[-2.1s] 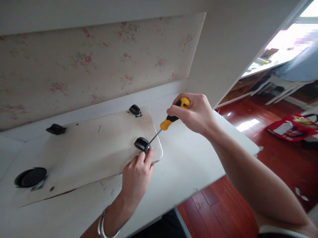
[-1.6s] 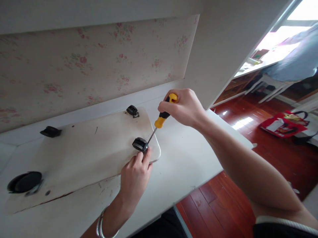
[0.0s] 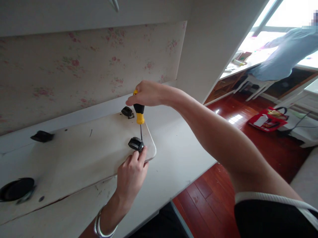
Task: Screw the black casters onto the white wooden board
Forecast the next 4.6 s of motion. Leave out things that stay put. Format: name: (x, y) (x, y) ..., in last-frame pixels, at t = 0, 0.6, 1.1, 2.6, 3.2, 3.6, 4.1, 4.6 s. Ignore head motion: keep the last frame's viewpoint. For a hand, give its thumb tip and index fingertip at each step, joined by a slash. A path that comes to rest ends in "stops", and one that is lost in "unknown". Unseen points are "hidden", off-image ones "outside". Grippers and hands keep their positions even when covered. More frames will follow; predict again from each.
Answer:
yellow and black screwdriver: (140, 117) (139, 120) (136, 121) (137, 121) (135, 122) (137, 122) stops
left hand: (142, 161)/(145, 147) (142, 163)/(146, 150) (123, 179)/(128, 167) (114, 182)/(117, 173) (115, 181)/(117, 172) (115, 181)/(118, 173) stops
right hand: (128, 104)/(139, 103) (130, 113)/(137, 105) (122, 113)/(139, 107) (124, 115)/(140, 106) (123, 117)/(135, 109) (121, 115)/(138, 109) (126, 118)/(137, 109) (124, 115)/(137, 107)

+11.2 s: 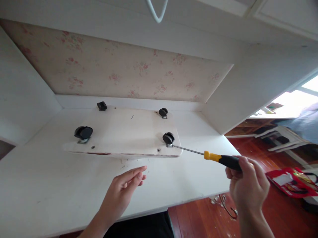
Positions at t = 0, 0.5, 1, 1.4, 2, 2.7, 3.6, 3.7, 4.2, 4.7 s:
yellow and black screwdriver: (216, 157) (204, 139) (193, 135) (188, 134) (185, 130) (185, 131) (184, 132) stops
left hand: (142, 173)/(146, 167) (133, 181)/(136, 178) (130, 181)/(132, 179) stops
right hand: (240, 156)/(237, 159) (219, 127)/(220, 131) (203, 122)/(208, 126) (193, 119)/(201, 125) (186, 116)/(199, 120) (187, 123)/(199, 117) (185, 126)/(195, 121) (186, 128)/(190, 119) (184, 127)/(191, 118) unknown

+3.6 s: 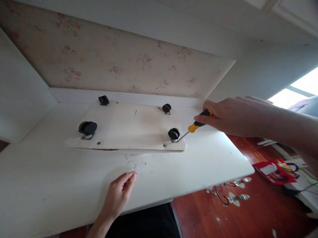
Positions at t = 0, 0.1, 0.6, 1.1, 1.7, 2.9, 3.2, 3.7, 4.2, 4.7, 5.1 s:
left hand: (136, 177)/(138, 176) (136, 177)/(138, 176) (136, 177)/(139, 177) (136, 176)/(138, 175) (137, 177)/(139, 176) (140, 175)/(144, 167) (136, 150)/(140, 141) (133, 149)/(139, 142) (133, 149)/(139, 142) unknown

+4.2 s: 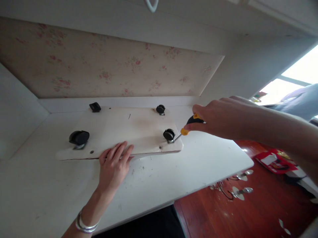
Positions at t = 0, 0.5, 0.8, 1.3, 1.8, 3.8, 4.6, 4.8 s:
yellow and black screwdriver: (185, 130) (185, 132) (183, 133) (182, 131) (184, 136) (206, 149) (211, 142) (224, 139)
white wooden board with black casters: (127, 131) (127, 131) (127, 131) (127, 131) (127, 131) (127, 131) (150, 130) (165, 126)
right hand: (185, 128)/(198, 122) (182, 127)/(198, 123) (190, 131)/(189, 125) (181, 127)/(190, 123) (191, 136)/(194, 136) (200, 153)/(204, 155) (200, 143)/(203, 143) (212, 140)/(215, 140)

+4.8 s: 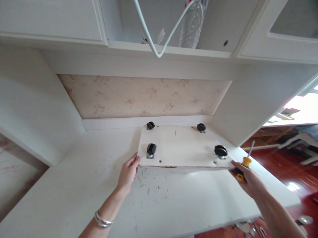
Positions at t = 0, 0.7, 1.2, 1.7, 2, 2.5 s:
yellow and black screwdriver: (246, 163) (246, 147) (246, 140) (242, 141) (248, 151) (179, 193)
white wooden board with black casters: (180, 145) (188, 135) (190, 134) (192, 133) (195, 134) (194, 135)
left hand: (141, 157)/(139, 153) (157, 145)/(157, 144) (161, 148)/(161, 153) (164, 146)/(165, 147) (165, 145)/(162, 142) (140, 153)/(139, 154)
right hand: (232, 162)/(236, 162) (236, 144)/(233, 144) (235, 137)/(235, 137) (234, 139)/(232, 139) (235, 149)/(238, 151) (181, 198)/(176, 190)

